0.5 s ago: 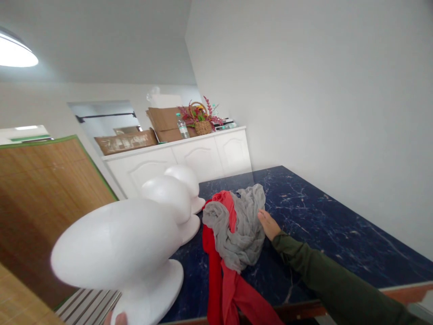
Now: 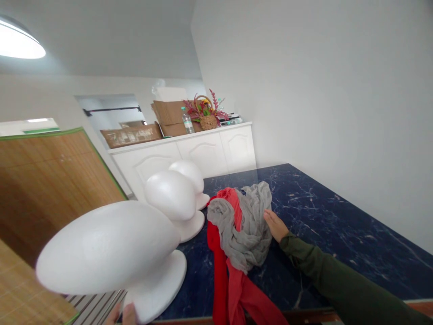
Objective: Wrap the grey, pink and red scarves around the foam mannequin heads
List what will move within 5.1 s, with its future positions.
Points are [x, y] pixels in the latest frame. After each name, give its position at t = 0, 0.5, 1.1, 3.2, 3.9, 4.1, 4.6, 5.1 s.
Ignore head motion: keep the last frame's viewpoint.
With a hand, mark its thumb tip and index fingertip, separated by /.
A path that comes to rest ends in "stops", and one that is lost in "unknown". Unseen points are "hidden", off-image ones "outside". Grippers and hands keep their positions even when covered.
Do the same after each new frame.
right hand: [264, 214]/[263, 210] [263, 218]/[262, 221] [254, 215]/[253, 206] unknown

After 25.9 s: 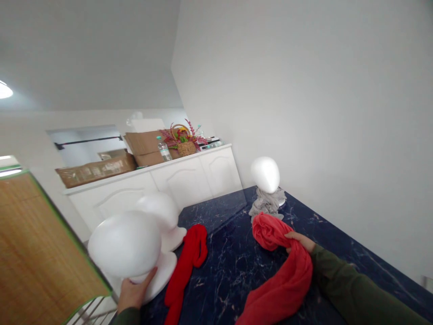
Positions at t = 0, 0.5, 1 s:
white foam mannequin head: [130, 251] [161, 248] [214, 230]
left hand: [152, 265]/[139, 269] [189, 279]/[185, 269] [227, 257]/[222, 242]

